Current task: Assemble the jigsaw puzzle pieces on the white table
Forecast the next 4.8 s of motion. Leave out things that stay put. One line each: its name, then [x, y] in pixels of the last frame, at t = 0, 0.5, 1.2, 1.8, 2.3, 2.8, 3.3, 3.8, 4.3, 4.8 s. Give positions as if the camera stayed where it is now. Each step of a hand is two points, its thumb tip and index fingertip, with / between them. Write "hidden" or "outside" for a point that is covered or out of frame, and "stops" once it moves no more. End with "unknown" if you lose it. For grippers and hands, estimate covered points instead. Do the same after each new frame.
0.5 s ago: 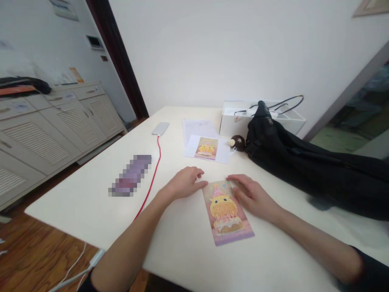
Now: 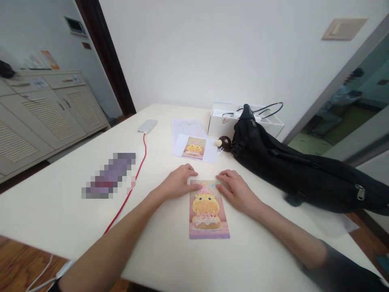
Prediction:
jigsaw puzzle with a yellow cartoon picture: [207, 208] [208, 207] [209, 201] [209, 200] [213, 199] [216, 197] [211, 195] [215, 194] stops
left hand: [200, 185]/[198, 177] [199, 185]/[201, 180] [200, 175]/[200, 177] [196, 175]/[194, 171] [200, 184]/[196, 183] [212, 205]/[207, 190] [213, 205]/[207, 194] [207, 186]/[208, 182] [210, 184]/[211, 186] [200, 179]/[200, 170]
right hand: [219, 185]/[215, 181] [217, 180]/[212, 179] [217, 180]/[212, 177] [212, 192]/[212, 182] [215, 192]/[215, 190] [213, 210]/[216, 194] [215, 194]/[215, 199] [220, 204]/[221, 200] [214, 192]/[212, 191] [224, 195]/[219, 186]

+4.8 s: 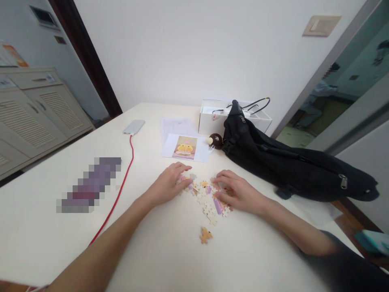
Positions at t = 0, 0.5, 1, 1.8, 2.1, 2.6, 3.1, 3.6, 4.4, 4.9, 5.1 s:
jigsaw puzzle with a yellow cartoon picture: [206, 195] [199, 187] [198, 182] stops
left hand: [191, 179]/[191, 170] [191, 177]/[189, 173] [193, 168]/[193, 161] [204, 188]/[203, 178] [204, 187]/[203, 178] [203, 186]/[202, 178] [204, 184]/[202, 179] [202, 177]/[200, 178] [193, 168]/[193, 164] stops
right hand: [217, 194]/[211, 185] [201, 179]/[201, 180] [204, 184]/[205, 181] [207, 188]/[205, 185] [207, 185]/[204, 180] [209, 182]/[210, 179] [203, 183]/[201, 180] [204, 177]/[204, 178] [210, 177]/[206, 180] [200, 171]/[198, 172] [206, 165]/[204, 170]

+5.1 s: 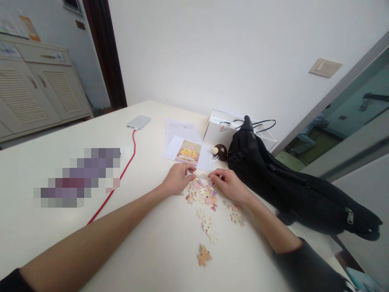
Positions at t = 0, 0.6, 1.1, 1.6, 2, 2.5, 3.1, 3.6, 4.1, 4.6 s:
jigsaw puzzle with a yellow cartoon picture: [201, 192] [202, 195] [202, 193] [202, 194] [200, 191] [199, 194] [188, 192] [192, 192] [193, 191] [196, 195]
left hand: [194, 176]/[195, 171] [202, 179]/[202, 181] [200, 173]/[198, 178] [201, 172]/[199, 176] [198, 169]/[196, 173] [193, 172]/[185, 179] [174, 194]/[180, 183] [189, 183]/[188, 180] [190, 192]/[194, 181] [199, 182]/[195, 188]
right hand: [210, 175]/[207, 180] [206, 177]/[205, 176] [208, 173]/[206, 172] [206, 172]/[210, 182] [204, 176]/[206, 183] [211, 176]/[219, 186] [194, 190]/[197, 196] [189, 186]/[195, 194] [193, 184]/[201, 194] [194, 185]/[204, 193]

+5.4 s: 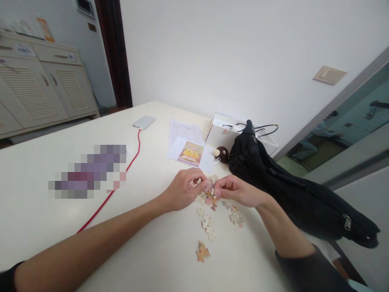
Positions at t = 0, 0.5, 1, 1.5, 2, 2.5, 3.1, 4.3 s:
jigsaw puzzle with a yellow cartoon picture: [208, 197] [196, 192] [199, 197] [201, 196] [207, 200] [204, 197] [205, 202] [207, 204]
left hand: [207, 177]/[203, 183] [188, 189]/[173, 186] [198, 190]/[201, 188] [189, 184]/[192, 184] [199, 195]/[199, 196] [193, 198]/[193, 195] [201, 193]/[206, 194] [205, 202]/[205, 200]
right hand: [211, 194]/[215, 203] [204, 196]/[203, 197] [195, 183]/[199, 195] [206, 181]/[208, 182] [222, 206]/[217, 204] [210, 221]/[209, 225] [218, 206]/[213, 199] [222, 199]/[220, 202]

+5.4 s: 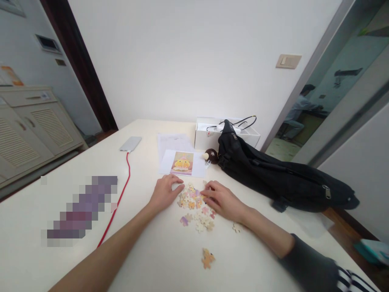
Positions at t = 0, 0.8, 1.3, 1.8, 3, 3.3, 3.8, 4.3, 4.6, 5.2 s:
jigsaw puzzle with a yellow cartoon picture: [196, 206] [199, 209] [200, 209] [198, 208] [210, 210] [208, 209] [202, 209] stops
left hand: [182, 185]/[183, 184] [189, 192]/[196, 190] [183, 183]/[184, 184] [188, 189]/[188, 191] [205, 209]/[205, 216] [203, 215]/[194, 223] [197, 235]/[194, 222] [204, 218]/[197, 224] [204, 232]/[194, 231] [195, 219]/[188, 223]
right hand: [205, 197]/[202, 198] [214, 198]/[210, 197] [218, 190]/[217, 194] [215, 205]/[214, 206] [214, 206]/[216, 219] [221, 211]/[226, 220] [213, 225]/[211, 223] [213, 223]/[212, 227] [214, 224]/[213, 227] [216, 221]/[214, 222]

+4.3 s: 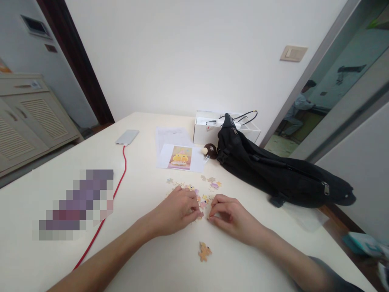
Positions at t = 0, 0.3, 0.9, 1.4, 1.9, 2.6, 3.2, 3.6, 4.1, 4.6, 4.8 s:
jigsaw puzzle with a yellow cartoon picture: [202, 203] [201, 202] [201, 203] [203, 205] [206, 207] [209, 206] [213, 207] stops
left hand: [202, 213]/[194, 218] [201, 226]/[191, 226] [193, 213]/[186, 217] [195, 209]/[190, 213] [200, 212]/[201, 210] [205, 213]/[202, 210] [207, 209]/[202, 212] [209, 213]/[205, 216] [207, 208]/[207, 212] [209, 217]/[212, 218] [209, 218]/[212, 220]
right hand: [211, 217]/[209, 222] [212, 219]/[211, 221] [214, 216]/[212, 216] [216, 214]/[216, 217] [216, 211]/[213, 213] [220, 203]/[221, 209] [228, 227]/[234, 227] [230, 212]/[231, 219] [226, 227]/[230, 234] [227, 217]/[225, 220] [226, 215]/[225, 220]

